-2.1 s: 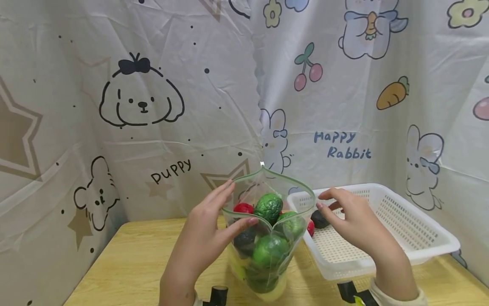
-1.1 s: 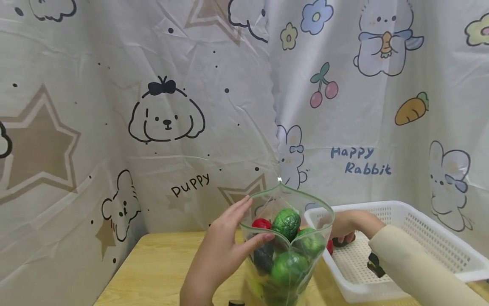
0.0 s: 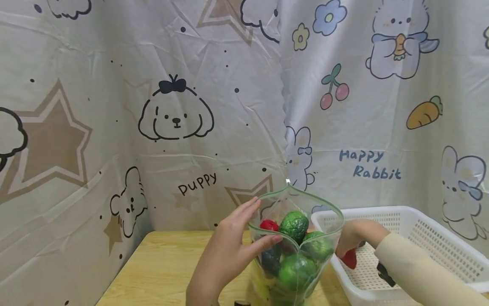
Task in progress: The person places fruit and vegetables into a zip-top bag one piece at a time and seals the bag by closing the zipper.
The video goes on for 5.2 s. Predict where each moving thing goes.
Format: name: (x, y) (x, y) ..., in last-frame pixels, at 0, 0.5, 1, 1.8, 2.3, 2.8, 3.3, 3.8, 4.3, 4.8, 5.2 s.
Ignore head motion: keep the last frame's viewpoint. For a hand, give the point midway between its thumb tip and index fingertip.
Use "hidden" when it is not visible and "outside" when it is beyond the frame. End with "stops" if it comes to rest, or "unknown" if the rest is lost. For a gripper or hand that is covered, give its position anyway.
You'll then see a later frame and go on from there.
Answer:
red and yellow pear: hidden (330, 166) (285, 236) stops
dark avocado: (350, 241) (350, 241) (350, 241) (350, 241) (350, 241) (347, 239) (349, 247) (343, 221) (329, 162) (291, 217) (291, 217)

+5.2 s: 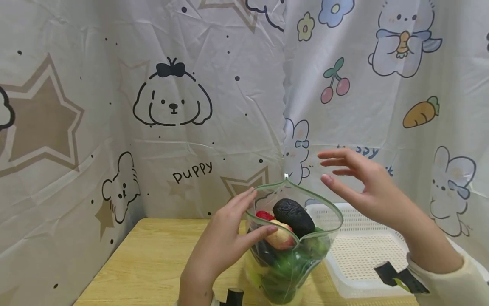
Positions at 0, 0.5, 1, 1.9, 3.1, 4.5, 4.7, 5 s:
clear zip-top bag of produce: (287, 243) (285, 244) (294, 243) (297, 251) (304, 257) (302, 266) (302, 265) (310, 259)
red and yellow pear: (280, 235) (281, 236) (296, 227) (325, 241) (335, 232) (330, 236) (331, 235) (343, 243)
dark avocado: (293, 218) (296, 220) (306, 209) (295, 245) (310, 242) (307, 243) (306, 245) (319, 257)
left hand: (261, 206) (261, 203) (238, 187) (242, 199) (244, 200) (247, 225) (243, 211) (260, 203)
right hand: (314, 170) (308, 225) (312, 238) (354, 218) (360, 206) unknown

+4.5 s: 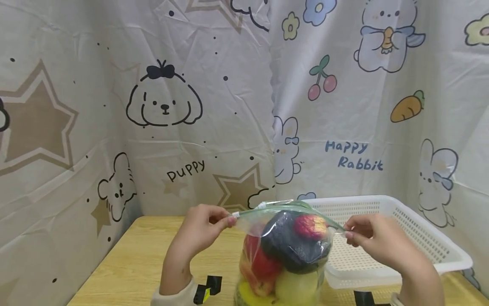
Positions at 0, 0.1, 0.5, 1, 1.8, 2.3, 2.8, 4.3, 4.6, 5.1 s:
clear zip-top bag of produce: (285, 257) (284, 256) (288, 248) (291, 257) (286, 251) (307, 258) (306, 265) (281, 257) (279, 255) (273, 264)
red and yellow pear: (310, 227) (310, 226) (316, 231) (310, 249) (313, 233) (337, 261) (350, 275) (306, 243) (310, 241) (298, 246)
dark avocado: (281, 231) (278, 233) (285, 242) (287, 260) (265, 240) (267, 251) (269, 267) (262, 247) (263, 246) (250, 255)
left hand: (232, 219) (228, 205) (240, 196) (286, 223) (230, 206) (238, 238) (243, 237) unknown

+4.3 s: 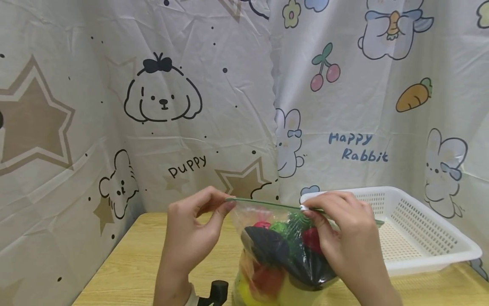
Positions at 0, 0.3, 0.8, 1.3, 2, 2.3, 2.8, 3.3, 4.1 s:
clear zip-top bag of produce: (287, 255) (284, 253) (278, 262) (271, 253) (261, 253) (261, 253) (255, 245) (258, 237) (262, 243)
red and yellow pear: (312, 240) (316, 238) (303, 244) (301, 234) (288, 231) (288, 233) (269, 198) (269, 188) hidden
dark avocado: (266, 245) (267, 244) (255, 254) (242, 239) (228, 234) (227, 237) (230, 208) (236, 198) hidden
right hand: (296, 208) (300, 205) (287, 211) (306, 203) (323, 203) (316, 225) (279, 222) (277, 209) (266, 237)

